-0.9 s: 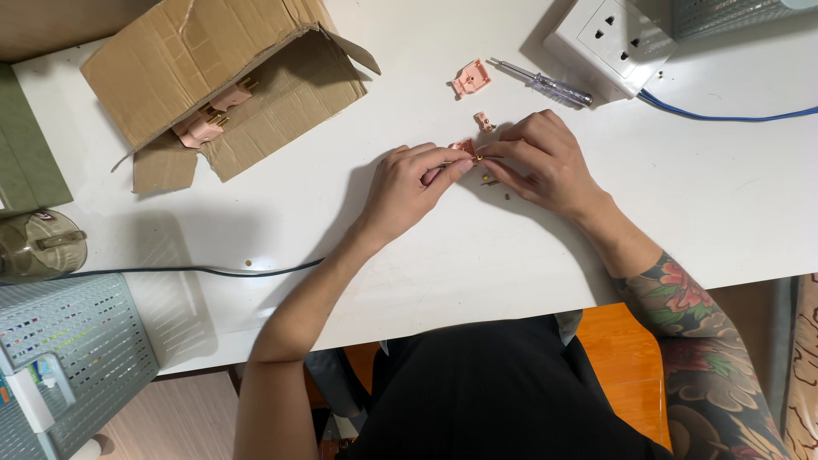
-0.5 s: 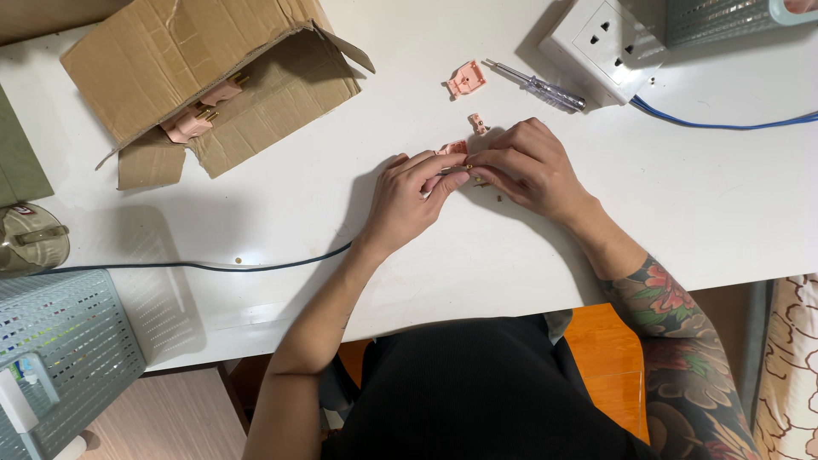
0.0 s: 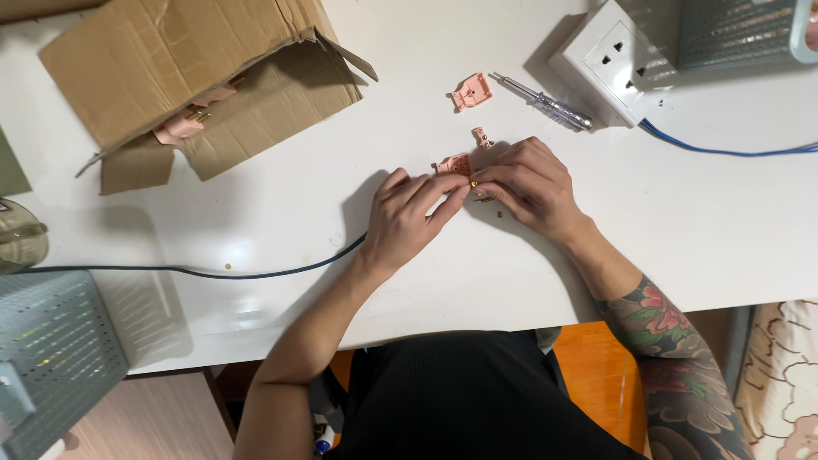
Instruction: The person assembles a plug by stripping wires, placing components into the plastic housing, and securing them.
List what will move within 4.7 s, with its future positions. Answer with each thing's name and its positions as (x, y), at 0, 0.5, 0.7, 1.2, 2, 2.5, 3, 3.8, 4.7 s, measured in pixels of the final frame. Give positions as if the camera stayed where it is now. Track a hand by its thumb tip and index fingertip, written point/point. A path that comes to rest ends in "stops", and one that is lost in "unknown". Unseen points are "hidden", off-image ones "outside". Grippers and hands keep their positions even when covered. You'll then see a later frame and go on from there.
dark blue electrical cable: (233, 277) (253, 266) (249, 279) (248, 297) (255, 300) (260, 298) (262, 295) (260, 306) (259, 303)
left hand: (467, 185)/(470, 178) (446, 179)/(454, 160) (443, 187)/(453, 158) (442, 199)/(460, 174) (454, 208)/(469, 186) (471, 208)/(458, 198) (464, 196)/(460, 189) (452, 190)/(457, 181) (454, 181)/(455, 171)
right hand: (477, 183)/(479, 176) (470, 181)/(471, 173) (472, 183)/(472, 172) (469, 192)/(472, 182) (473, 198)/(473, 188) (477, 187)/(474, 186) (478, 184)/(481, 180) (496, 166)/(508, 158) (501, 159)/(490, 161)

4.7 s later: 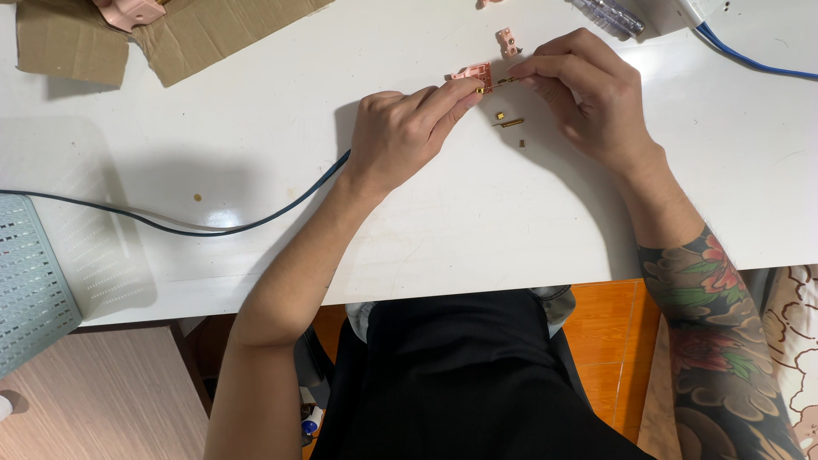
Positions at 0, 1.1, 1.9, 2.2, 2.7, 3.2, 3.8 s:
dark blue electrical cable: (225, 233) (224, 232) (225, 231) (227, 232) (228, 222) (227, 216) (225, 212)
small brass terminal block: (479, 91) (480, 92) (481, 101) (483, 99) (498, 90) (484, 98) (468, 108)
brass plug pin: (507, 80) (498, 89) (498, 97) (498, 98) hidden hidden hidden
left hand: (472, 94)/(475, 77) (476, 98)/(471, 85) (477, 106)/(473, 94) (477, 105)/(472, 95) (506, 133)/(476, 40) (482, 99)/(471, 54) (470, 82)/(481, 71)
right hand: (531, 66)/(518, 66) (518, 81)/(505, 76) (515, 88)/(499, 85) (508, 94)/(493, 87) (510, 86)/(504, 78) (496, 62)/(493, 55) (506, 70)/(491, 64)

